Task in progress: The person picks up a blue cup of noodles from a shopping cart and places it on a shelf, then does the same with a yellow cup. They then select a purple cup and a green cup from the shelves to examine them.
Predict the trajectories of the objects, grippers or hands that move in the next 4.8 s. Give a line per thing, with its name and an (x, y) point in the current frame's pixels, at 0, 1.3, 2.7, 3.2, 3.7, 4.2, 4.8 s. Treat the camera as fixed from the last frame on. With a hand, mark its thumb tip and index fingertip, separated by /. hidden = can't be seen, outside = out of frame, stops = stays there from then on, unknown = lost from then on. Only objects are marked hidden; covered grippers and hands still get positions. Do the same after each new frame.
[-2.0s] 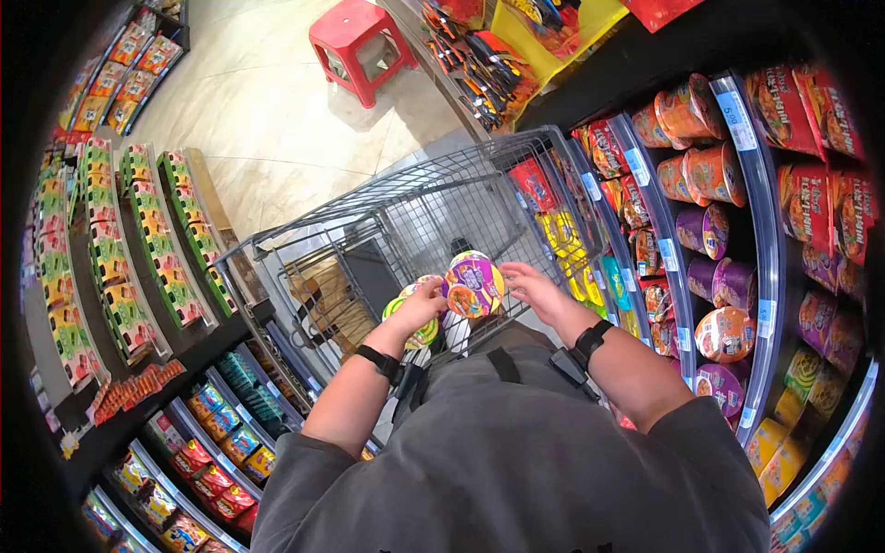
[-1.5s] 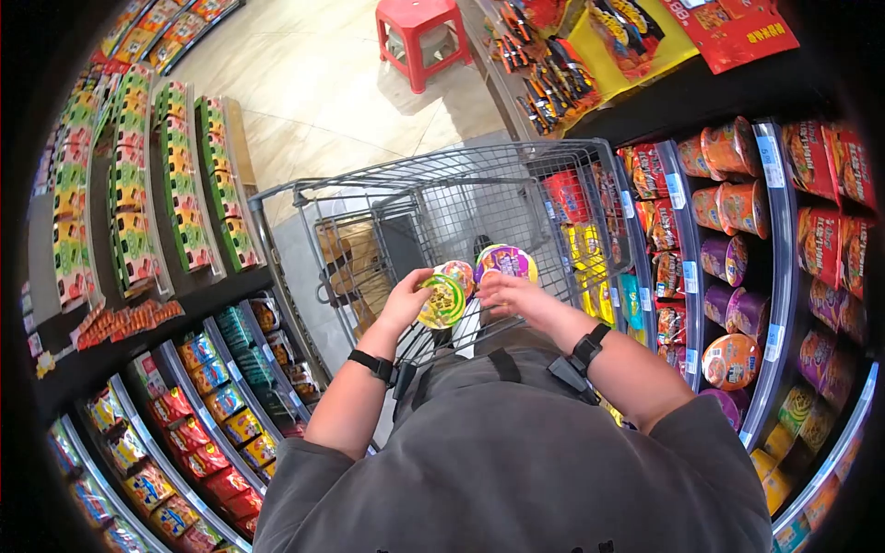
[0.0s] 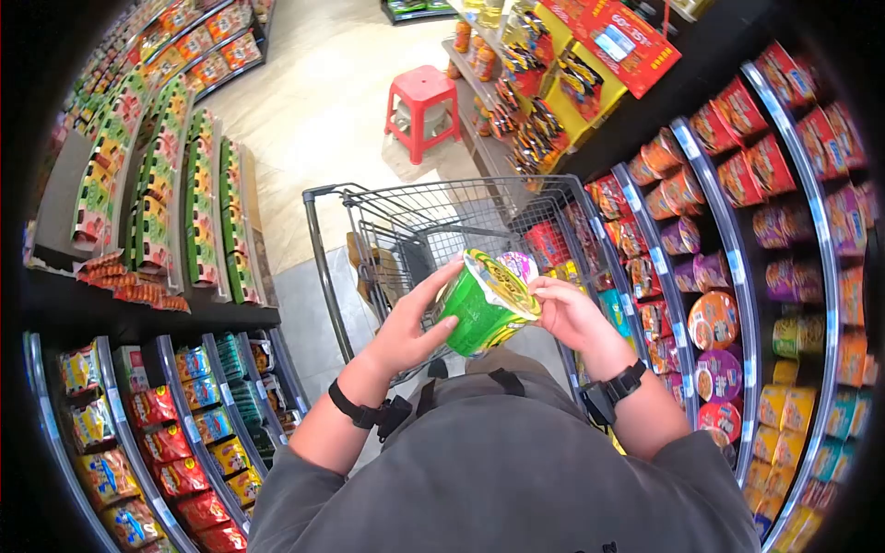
green and yellow noodle cup: (487, 301) (683, 390) (781, 378) (779, 362) (771, 366) (778, 363) (778, 363)
left hand: (455, 325)/(458, 263) (677, 405)/(682, 342) (762, 396)/(783, 353) (771, 365)/(783, 339) (764, 361)/(775, 345) (765, 363)/(784, 340) (725, 393)/(746, 375)
right hand: (539, 287)/(531, 286) (714, 434)/(711, 406) (763, 430)/(778, 401) (772, 408)/(785, 387) (765, 411)/(780, 389) (756, 438)/(767, 416) (724, 453)/(726, 435)

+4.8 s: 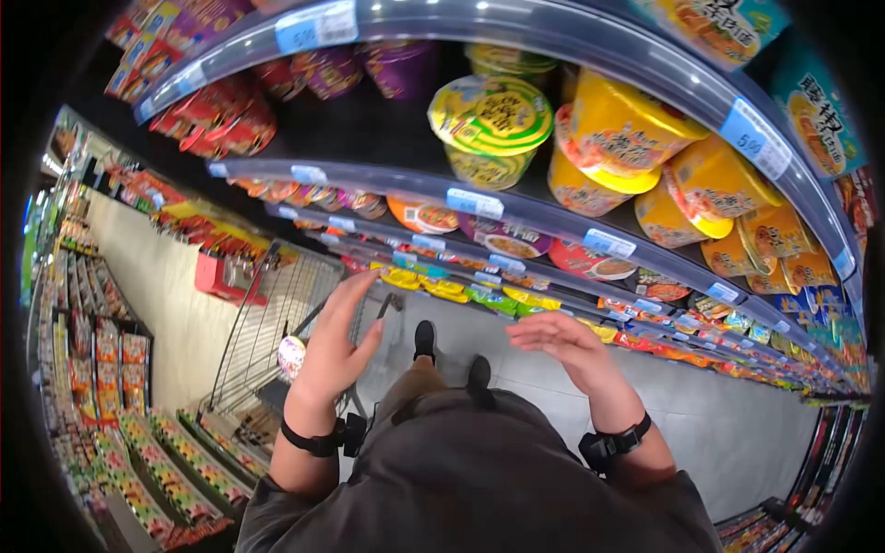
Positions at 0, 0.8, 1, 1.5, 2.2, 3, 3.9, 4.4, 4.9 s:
purple noodle cup: (307, 395) (307, 395) (307, 395) (307, 395) (307, 395) (309, 388) (322, 374) (263, 407) (247, 423)
left hand: (373, 326)/(372, 273) (244, 447)/(217, 419) (229, 471)/(204, 447) (220, 495)/(200, 477) (218, 474)/(199, 456) (255, 386)/(253, 372) (260, 384)/(262, 377) (203, 439)/(196, 424) (206, 491)/(180, 452)
right hand: (547, 348)/(525, 320) (330, 409)/(321, 395) (284, 437)/(277, 423) (239, 467)/(235, 460) (233, 429)/(232, 425) (292, 347)/(294, 348) (279, 365)/(288, 365) (219, 410)/(225, 417) (193, 456)/(195, 459)

